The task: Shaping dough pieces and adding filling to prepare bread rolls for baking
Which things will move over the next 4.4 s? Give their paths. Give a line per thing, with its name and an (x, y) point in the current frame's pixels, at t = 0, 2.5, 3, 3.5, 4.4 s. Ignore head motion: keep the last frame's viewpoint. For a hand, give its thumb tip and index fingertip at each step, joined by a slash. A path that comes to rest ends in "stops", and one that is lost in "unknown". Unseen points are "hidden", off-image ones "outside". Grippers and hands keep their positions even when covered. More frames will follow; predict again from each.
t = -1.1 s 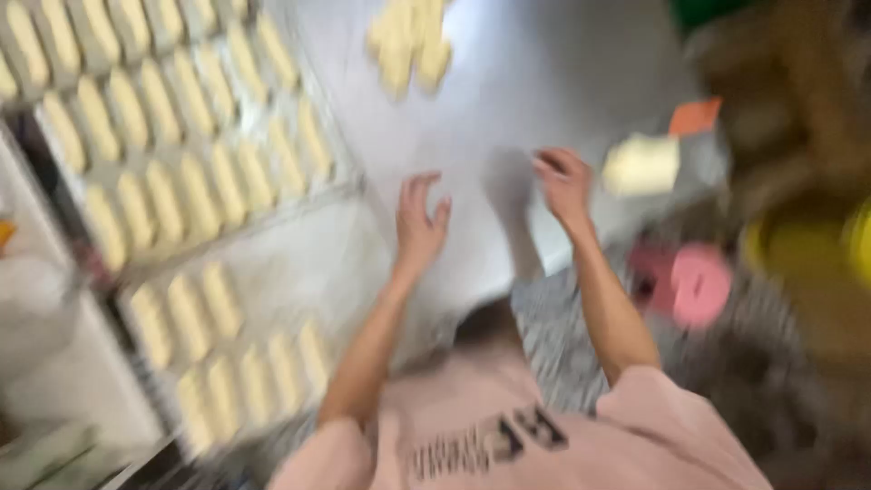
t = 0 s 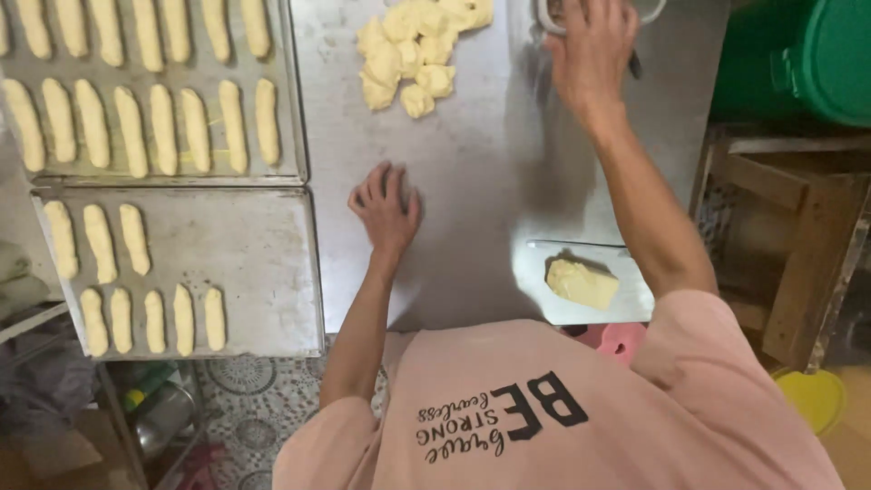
round dough piece: hidden (549, 149) (560, 119) (564, 65) (557, 129)
left hand: (413, 179)/(397, 155) (552, 151)/(549, 141) (560, 113)/(559, 113) (547, 52)/(551, 60) (555, 123)/(556, 120)

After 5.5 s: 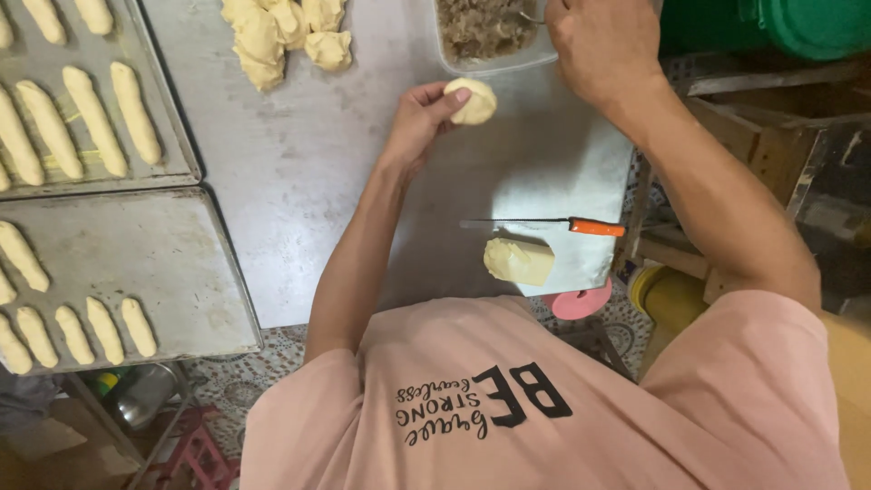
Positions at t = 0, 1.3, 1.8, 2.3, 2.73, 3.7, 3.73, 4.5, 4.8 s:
round dough piece: (470, 101) (447, 44) (432, 196) (382, 286) (319, 320) (326, 330) (324, 331) (285, 360) (258, 399)
metal fork: (533, 19) (531, 8) (576, 18) stops
left hand: (468, 94)/(473, 92) (416, 44)/(437, 37) (428, 196)/(425, 165) (366, 294)/(380, 263) (318, 308)/(312, 295) (328, 323)/(315, 305) (325, 322)/(314, 307) (272, 365)/(246, 355) (255, 422)/(262, 387)
right hand: (585, 27)/(570, 26) (562, 40)/(564, 36) (446, 175)/(444, 181) (405, 291)/(395, 270) (337, 328)/(331, 311) (330, 336)/(329, 320) (326, 335)/(329, 323) (292, 350)/(294, 352) (283, 402)/(281, 372)

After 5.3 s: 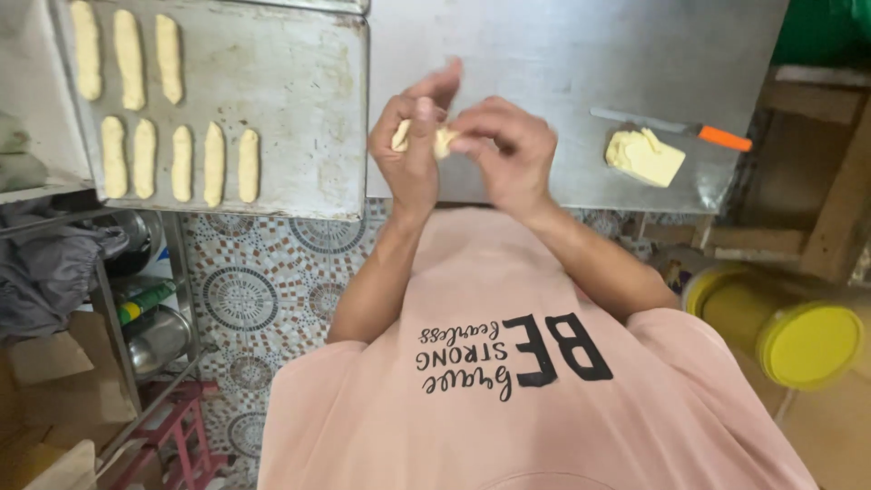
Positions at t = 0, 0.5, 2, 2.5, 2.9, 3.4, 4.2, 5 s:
round dough piece: (423, 137) (538, 105) outside hidden hidden hidden hidden outside
orange-handled knife: (672, 128) (672, 128) (672, 128) (672, 128) (672, 128) (672, 128) (693, 156) (700, 118)
left hand: (423, 106)/(444, 98) (555, 108)/(557, 118) (444, 137)/(428, 120) (410, 142)/(396, 122) (288, 173)/(301, 157) (243, 213)/(248, 182) (601, 175)/(647, 140) (625, 158)/(638, 126)
right hand: (452, 135)/(452, 126) (545, 114)/(548, 97) outside (534, 79)/(536, 65) (542, 169)/(557, 150) (494, 223)/(509, 208) (653, 190)/(656, 178) (656, 150)/(654, 142)

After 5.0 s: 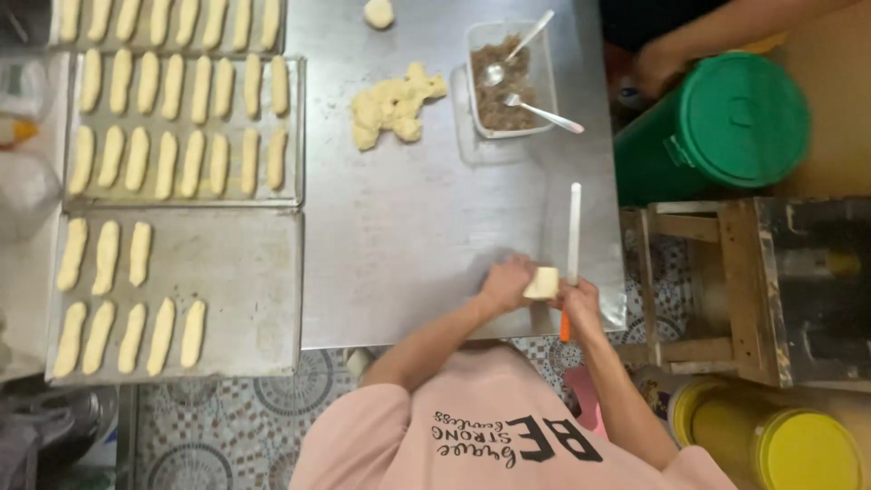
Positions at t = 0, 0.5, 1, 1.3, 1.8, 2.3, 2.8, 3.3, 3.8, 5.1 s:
lumpy dough piece: (408, 129) (408, 129) (408, 129) (408, 129) (391, 121) (456, 239) (521, 299) (487, 275) (433, 240) (496, 257)
clear plastic tub of filling: (509, 79) (509, 79) (509, 79) (498, 103) (488, 177) stops
metal fork: (543, 113) (543, 113) (543, 113) (543, 113) (543, 113) (543, 113) (543, 113) (543, 113) (543, 113) (536, 224)
orange-handled knife: (572, 261) (425, 212) (408, 225) stops
block of butter: (540, 283) (338, 278) (345, 287) stops
left hand: (530, 297)/(533, 271) (357, 294)/(322, 277) (344, 295)/(298, 277) (336, 280)/(320, 260) (409, 139)/(404, 116) (449, 238)/(443, 213) (518, 308)/(504, 301) (484, 296)/(475, 291) (442, 257)/(438, 260) (502, 264)/(486, 269)
right hand: (554, 288)/(552, 281) (430, 262)/(430, 251) (519, 136)/(514, 149) (509, 149)/(509, 155) (510, 279)/(508, 279) (475, 249)/(479, 224) (516, 304)/(524, 296) (479, 283)/(487, 268) (436, 263)/(441, 214) (531, 237)/(528, 233)

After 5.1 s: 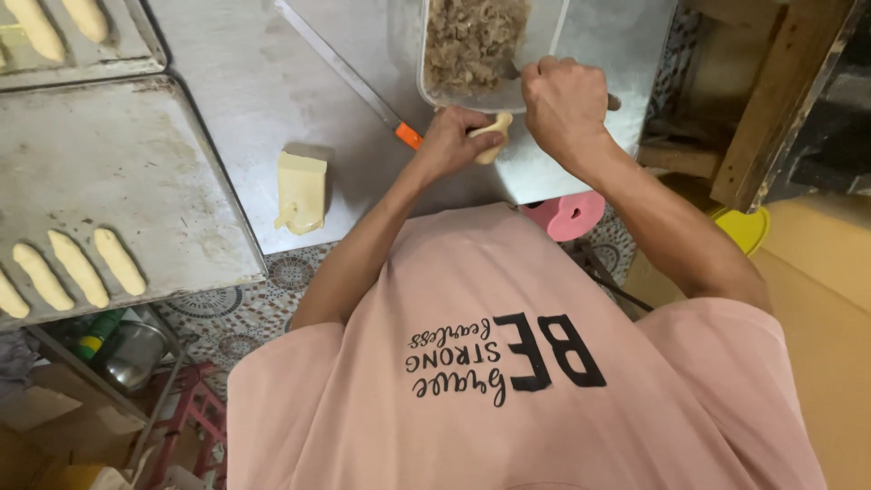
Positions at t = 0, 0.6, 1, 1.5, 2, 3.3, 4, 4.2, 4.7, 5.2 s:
lumpy dough piece: (493, 136) (435, 113) (442, 149) (456, 140) (465, 53) (405, 209) (323, 253) (188, 276) outside outside
metal fork: (555, 84) (533, 89) (527, 71) (506, 88) (519, 48) hidden hidden hidden hidden hidden
left hand: (499, 138)/(478, 145) (441, 123)/(436, 128) (440, 140)/(439, 137) (460, 144)/(451, 139) (430, 31)/(454, 39) (401, 196)/(390, 171) (314, 251)/(301, 227) (172, 278)/(171, 266) outside outside
right hand: (542, 93)/(539, 86) (543, 99)/(540, 100) (533, 74)/(530, 79) (517, 98)/(510, 90) (544, 75)/(533, 68) (426, 198)/(417, 185) (332, 247)/(330, 228) (209, 260)/(201, 247) outside outside

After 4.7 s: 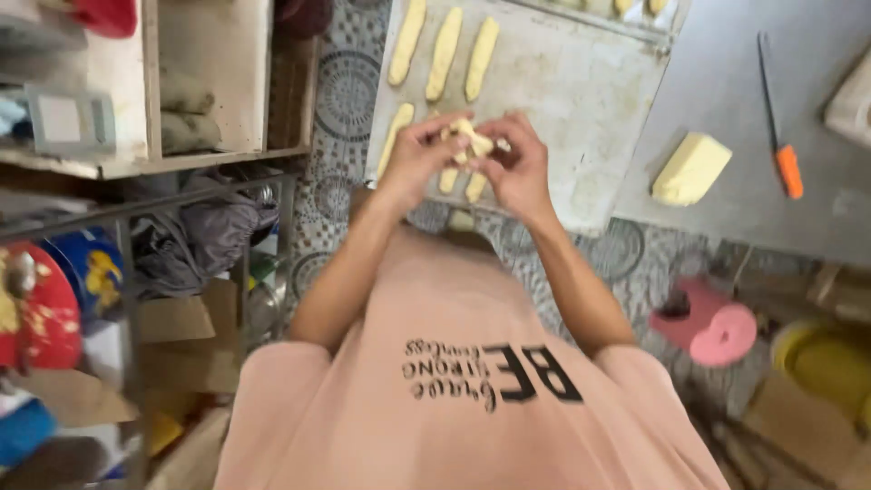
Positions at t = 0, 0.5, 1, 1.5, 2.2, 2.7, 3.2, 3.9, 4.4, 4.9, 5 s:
lumpy dough piece: (470, 140) (453, 49) outside outside hidden hidden outside (397, 40) (407, 286) (590, 289) (655, 304)
left hand: (473, 126)/(468, 94) (463, 57)/(478, 32) outside outside unknown
right hand: (464, 147)/(477, 120) (429, 53)/(468, 30) outside outside unknown

